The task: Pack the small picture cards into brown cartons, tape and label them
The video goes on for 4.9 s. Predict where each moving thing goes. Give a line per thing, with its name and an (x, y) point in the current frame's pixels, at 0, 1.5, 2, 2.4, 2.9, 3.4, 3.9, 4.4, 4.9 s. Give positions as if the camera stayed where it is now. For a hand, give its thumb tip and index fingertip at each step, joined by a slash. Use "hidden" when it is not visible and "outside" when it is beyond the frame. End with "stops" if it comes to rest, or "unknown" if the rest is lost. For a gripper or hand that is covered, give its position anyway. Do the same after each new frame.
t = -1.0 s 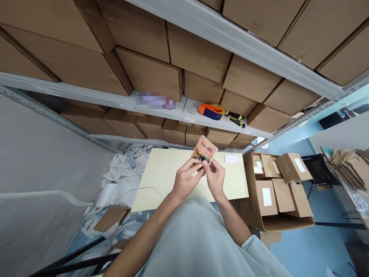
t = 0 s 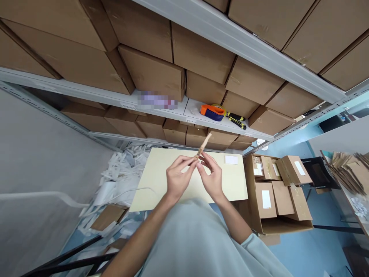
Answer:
pink picture card: (204, 145) (202, 163) (195, 164) (189, 167) (180, 161) (167, 165) stops
left hand: (196, 161)/(197, 158) (185, 164)/(189, 161) (187, 164)/(186, 166) (183, 167)/(185, 169) (165, 172)/(167, 167) (155, 173)/(157, 170) (112, 206)/(114, 198) unknown
right hand: (198, 163)/(199, 155) (217, 162)/(213, 161) (206, 163)/(206, 171) (192, 169)/(188, 167) (180, 166)/(182, 167) (169, 169)/(170, 169) (161, 183)/(165, 181) outside unknown

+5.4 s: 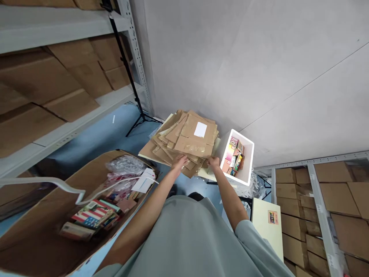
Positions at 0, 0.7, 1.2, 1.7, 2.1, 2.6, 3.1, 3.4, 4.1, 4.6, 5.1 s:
brown carton with white label: (196, 136) (248, 146) (302, 243) outside (292, 266) (301, 269) (298, 270) (296, 269) (300, 270) (304, 268) (302, 273)
left hand: (189, 153)/(185, 155) (234, 149)/(230, 148) (304, 229)/(296, 219) (303, 258)/(301, 251) (298, 249)/(296, 247) (296, 248)/(294, 246) (294, 256)/(292, 253) (291, 263)/(292, 253) (291, 251)/(291, 249) (291, 249)/(292, 249) (289, 254)/(290, 254)
right hand: (205, 152)/(206, 157) (279, 190)/(277, 188) outside outside outside outside outside outside outside outside outside

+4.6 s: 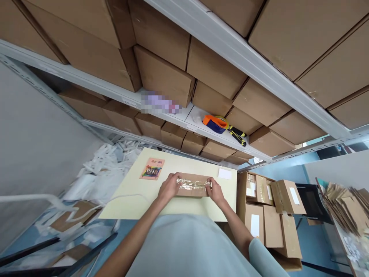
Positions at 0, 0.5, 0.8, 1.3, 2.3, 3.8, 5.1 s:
orange and blue tape dispenser: (215, 124) (215, 124) (215, 124) (215, 124) (215, 121) (228, 168) (206, 185)
left hand: (179, 182)/(181, 179) (184, 186)/(185, 183) (182, 181)/(183, 178) (201, 144)/(201, 141) (190, 135)/(191, 132) (192, 171)/(186, 166) (164, 178)/(160, 173)
right hand: (207, 185)/(206, 182) (211, 189)/(210, 187) (208, 183)/(207, 181) (216, 142)/(217, 138) (210, 128)/(217, 125) (220, 178)/(224, 174) (206, 195)/(214, 192)

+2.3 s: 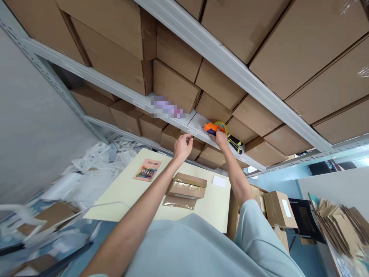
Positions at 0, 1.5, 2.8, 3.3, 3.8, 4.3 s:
orange and blue tape dispenser: (214, 129) (225, 170) (203, 188) (200, 183) (196, 183) (196, 186)
left hand: (191, 139)/(192, 136) (192, 169)/(188, 163) (162, 178)/(158, 173) (165, 179)/(162, 181) (167, 183)/(166, 184) (170, 181)/(172, 185)
right hand: (210, 134)/(216, 132) (216, 180)/(220, 176) (201, 196)/(209, 195) (196, 187)/(204, 189) (192, 190)/(200, 188) (191, 193)/(199, 190)

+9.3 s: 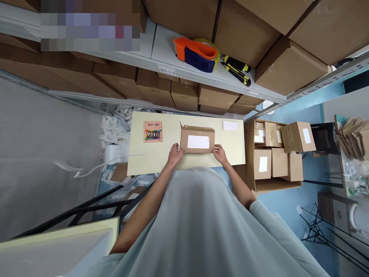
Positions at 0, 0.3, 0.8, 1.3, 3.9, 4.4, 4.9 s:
brown carton with white label: (197, 139) (198, 140) (197, 117) stops
white foam wrapping sheet: hidden hidden hidden hidden (111, 155) (132, 153) (123, 156)
left hand: (182, 148)/(180, 143) (182, 140)/(181, 134) (181, 124)/(181, 122) (173, 138)/(166, 134) (137, 165)/(137, 165) unknown
right hand: (212, 148)/(213, 146) (213, 139)/(213, 139) (214, 126)/(215, 126) (219, 134)/(217, 133) (135, 146)/(137, 146) (153, 144)/(154, 140) (142, 146)/(144, 146)

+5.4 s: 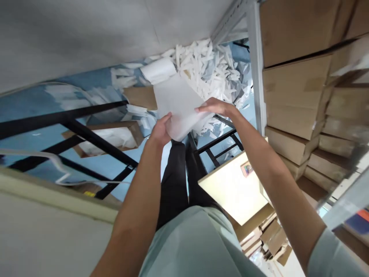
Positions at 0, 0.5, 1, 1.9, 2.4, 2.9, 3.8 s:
pink picture card: (247, 168) (247, 168) (247, 168) (247, 168) (247, 168) (250, 163) (253, 213)
white foam wrapping sheet: (179, 106) (193, 134) (236, 205) (226, 175) (216, 162) (211, 157) (211, 157)
left hand: (172, 110)/(178, 113) (183, 185)/(191, 170) outside/(265, 276) (254, 229)/(247, 227) (236, 202)/(235, 189) (250, 164)/(248, 154) (258, 215)/(252, 208)
right hand: (194, 111)/(201, 112) (253, 178)/(244, 166) outside/(309, 275) (262, 215)/(262, 218) (255, 204)/(254, 200) (244, 172)/(245, 175) (258, 216)/(251, 211)

